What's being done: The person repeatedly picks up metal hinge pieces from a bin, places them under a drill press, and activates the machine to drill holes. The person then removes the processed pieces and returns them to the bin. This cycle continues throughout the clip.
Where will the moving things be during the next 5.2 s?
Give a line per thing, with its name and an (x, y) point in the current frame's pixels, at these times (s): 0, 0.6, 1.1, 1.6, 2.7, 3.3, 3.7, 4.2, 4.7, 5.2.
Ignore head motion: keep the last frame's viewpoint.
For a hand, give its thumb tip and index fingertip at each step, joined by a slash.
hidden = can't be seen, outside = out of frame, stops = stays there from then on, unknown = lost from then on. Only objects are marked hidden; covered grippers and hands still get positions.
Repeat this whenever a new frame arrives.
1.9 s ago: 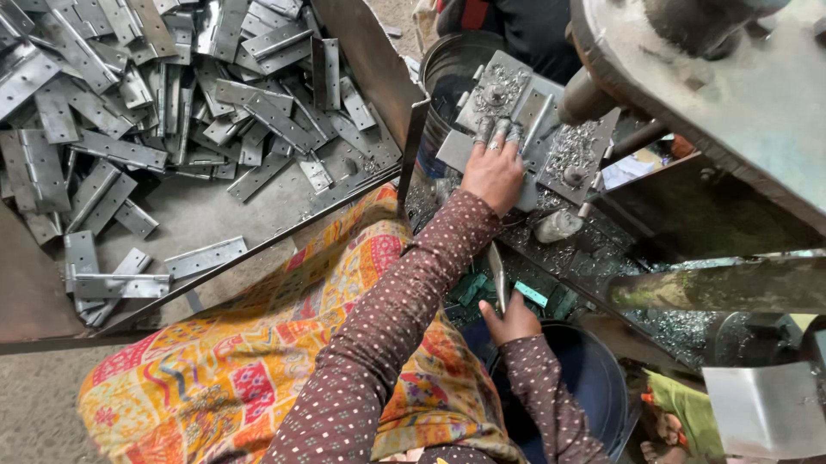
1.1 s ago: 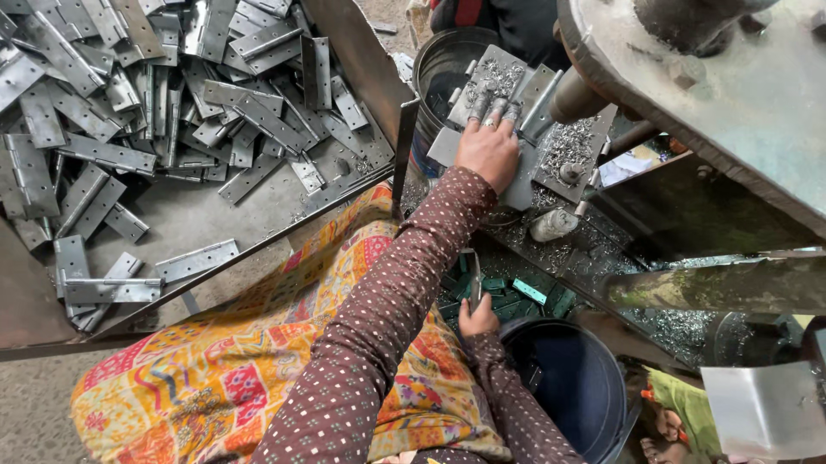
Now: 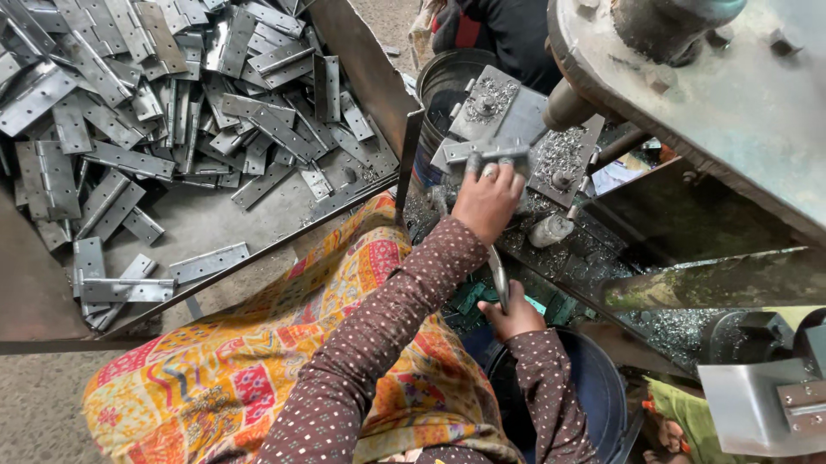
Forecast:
metal lever handle: (499, 280) (500, 279) (482, 289) (475, 291) (487, 290) (505, 278) (505, 269) (506, 268) (499, 269) (505, 274)
steel hinge: (488, 152) (508, 156) (509, 154) (510, 140) (526, 117) stops
steel hinge: (284, 133) (284, 133) (284, 133) (284, 133) (284, 133) (284, 133) (276, 122) (288, 142) (397, 144) (511, 168)
left hand: (517, 191)/(515, 174) (495, 204)/(492, 193) (491, 199)/(488, 187) (497, 177)/(493, 172) (507, 161)/(504, 161) (404, 185)/(391, 166) (312, 144)/(280, 132) (287, 156)/(264, 147) (374, 158)/(364, 138) (501, 197)/(490, 185)
right hand: (482, 305)/(509, 290) (483, 303)/(510, 290) (467, 301)/(485, 299) (466, 303)/(486, 298) (472, 311)/(492, 308) (503, 302)/(523, 292) (515, 280)/(533, 267) (514, 282)/(528, 270) (496, 282)/(510, 272) (492, 290)/(518, 271)

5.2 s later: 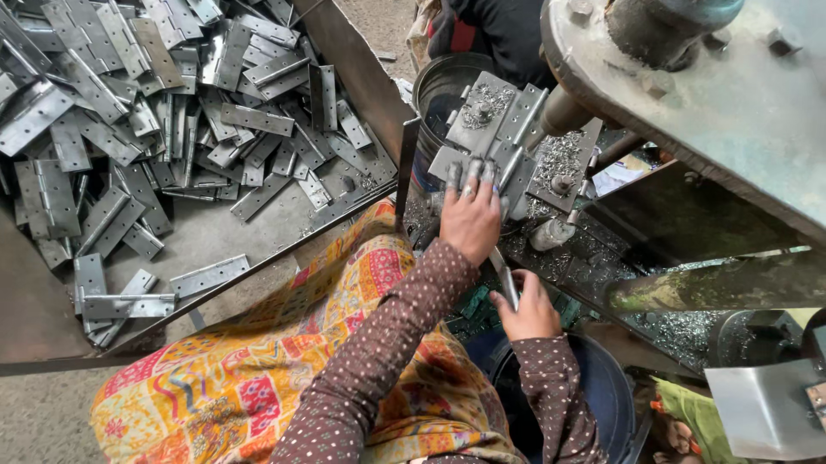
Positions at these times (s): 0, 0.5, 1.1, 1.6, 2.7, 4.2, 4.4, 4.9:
metal lever handle: (506, 280) (484, 297) (486, 297) (484, 294) (486, 297) (500, 292) (499, 289) (493, 297)
steel hinge: (508, 174) (508, 160) (507, 150) (516, 150) (528, 119) (508, 178) (514, 168) (513, 169)
left hand: (499, 203)/(489, 192) (485, 189)/(481, 165) (491, 194)/(487, 186) (494, 196)/(492, 190) (506, 156)/(503, 155) (504, 210)/(492, 192) (501, 203)/(497, 193) (503, 195)/(492, 190)
right hand: (494, 296)/(519, 276) (475, 317)/(494, 311) (475, 314)/(495, 306) (472, 309)/(487, 307) (473, 313)/(490, 311) (485, 313)/(512, 300) stops

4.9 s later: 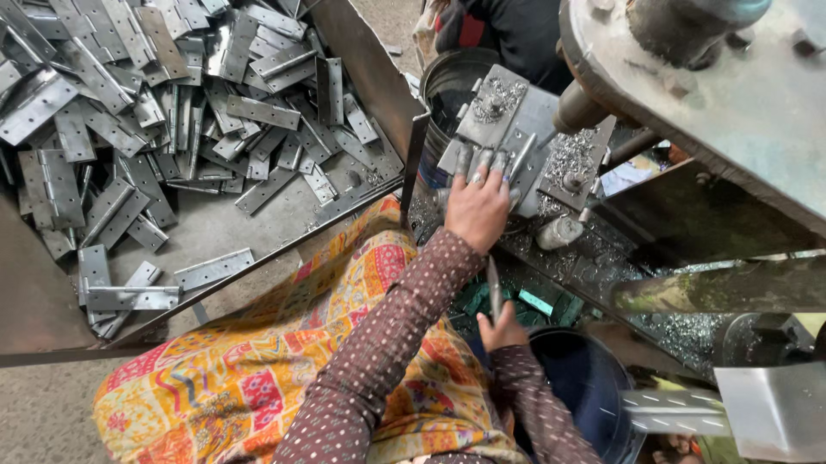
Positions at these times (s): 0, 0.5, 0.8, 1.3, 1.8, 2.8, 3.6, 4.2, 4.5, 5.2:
metal lever handle: (494, 290) (483, 287) (496, 281) (496, 281) (489, 290) (511, 267) (508, 278) (510, 283) (510, 283) (487, 292)
steel hinge: (520, 160) (519, 137) (531, 121) (532, 118) stops
steel hinge: (266, 191) (266, 191) (266, 191) (266, 191) (266, 191) (268, 214) (279, 209) (497, 167) (494, 164) (519, 162)
left hand: (509, 186)/(499, 181) (499, 185)/(497, 178) (515, 166)/(511, 163) (508, 173)/(503, 171) (498, 186)/(496, 178) (292, 203)/(279, 195) (273, 207)/(265, 197) (488, 190)/(499, 167) (478, 203)/(471, 171) (501, 201)/(497, 184)
right hand: (482, 310)/(510, 297) (472, 304)/(491, 300) (481, 306)/(506, 299) (478, 312)/(501, 307) (474, 303)/(488, 300) (511, 287)/(530, 274) (502, 291)/(522, 277) (504, 294)/(524, 280) (503, 296)/(524, 279) (479, 306)/(497, 300)

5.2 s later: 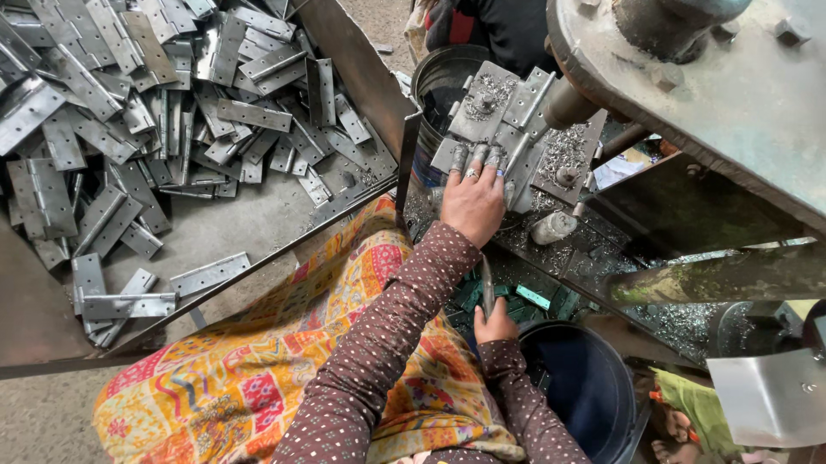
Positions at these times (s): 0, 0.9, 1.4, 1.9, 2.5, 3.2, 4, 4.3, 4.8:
metal lever handle: (488, 289) (486, 293) (487, 289) (489, 287) (502, 279) (503, 275) (503, 275) (501, 280) (486, 294)
steel hinge: (514, 157) (512, 162) (517, 139) (524, 120) (531, 113) (510, 162) stops
left hand: (497, 197)/(493, 180) (507, 196)/(493, 181) (501, 182)/(496, 170) (518, 153)/(510, 138) (506, 160)/(502, 158) (495, 217)/(493, 200) (509, 196)/(494, 180) (502, 203)/(497, 191) (492, 200)/(491, 189)
right hand: (480, 304)/(499, 297) (476, 307)/(498, 298) (468, 305)/(485, 302) (478, 302)/(498, 297) (486, 312)/(511, 308) (504, 289)/(527, 278) (506, 292)/(526, 285) (495, 296)/(519, 288) (475, 308)/(494, 301)

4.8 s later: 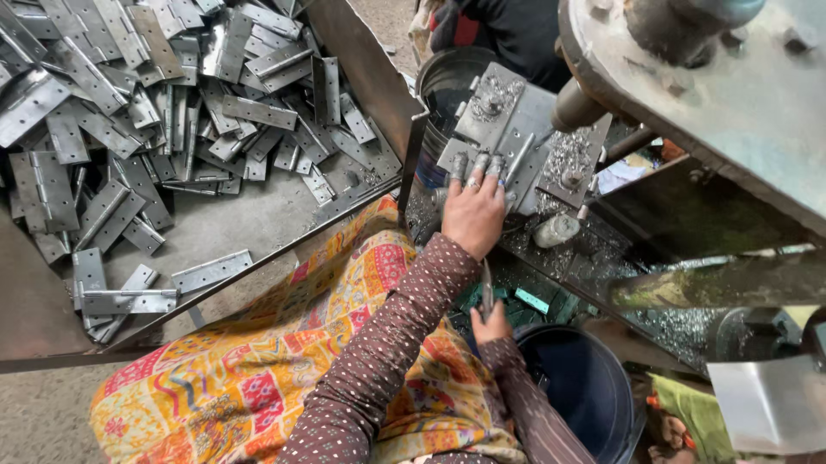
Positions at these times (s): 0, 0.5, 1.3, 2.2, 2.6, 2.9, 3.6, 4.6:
metal lever handle: (487, 293) (490, 284) (494, 290) (488, 284) (496, 292) (502, 283) (498, 278) (501, 276)
steel hinge: (519, 161) (527, 134) (532, 127) (531, 103) (529, 110) stops
left hand: (499, 198)/(497, 186) (503, 181)/(501, 175) (505, 178)/(503, 173) (510, 155)/(506, 153) (427, 148)/(420, 127) (318, 104)/(313, 95) (313, 125)/(294, 117) (375, 159)/(368, 160)

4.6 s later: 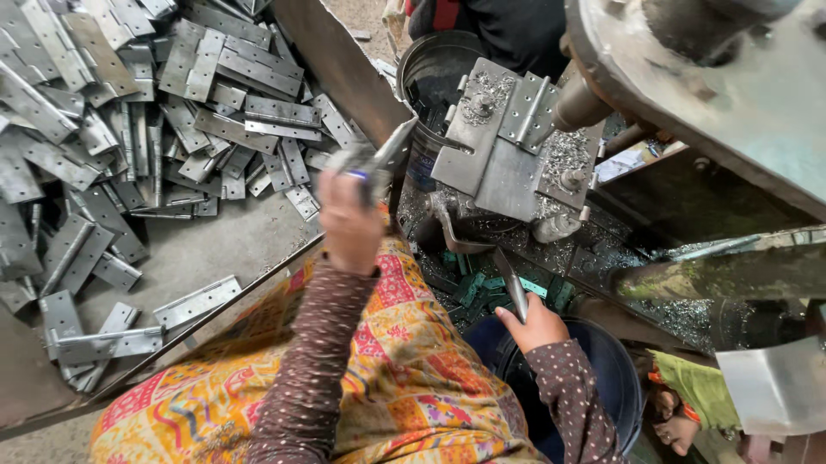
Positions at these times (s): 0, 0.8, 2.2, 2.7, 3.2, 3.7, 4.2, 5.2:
metal lever handle: (512, 286) (511, 290) (506, 288) (509, 286) (500, 301) (518, 302) (512, 289) (505, 283)
steel hinge: (368, 165) (534, 171) (542, 129) (546, 118) (544, 119) (549, 245) (516, 165) (525, 168)
left hand: (376, 181)/(369, 182) (515, 216)/(512, 202) (521, 181)/(517, 178) (519, 179)/(517, 173) (519, 162)/(516, 161) (527, 269)/(531, 255) (511, 187)/(500, 161) (509, 206)/(504, 195)

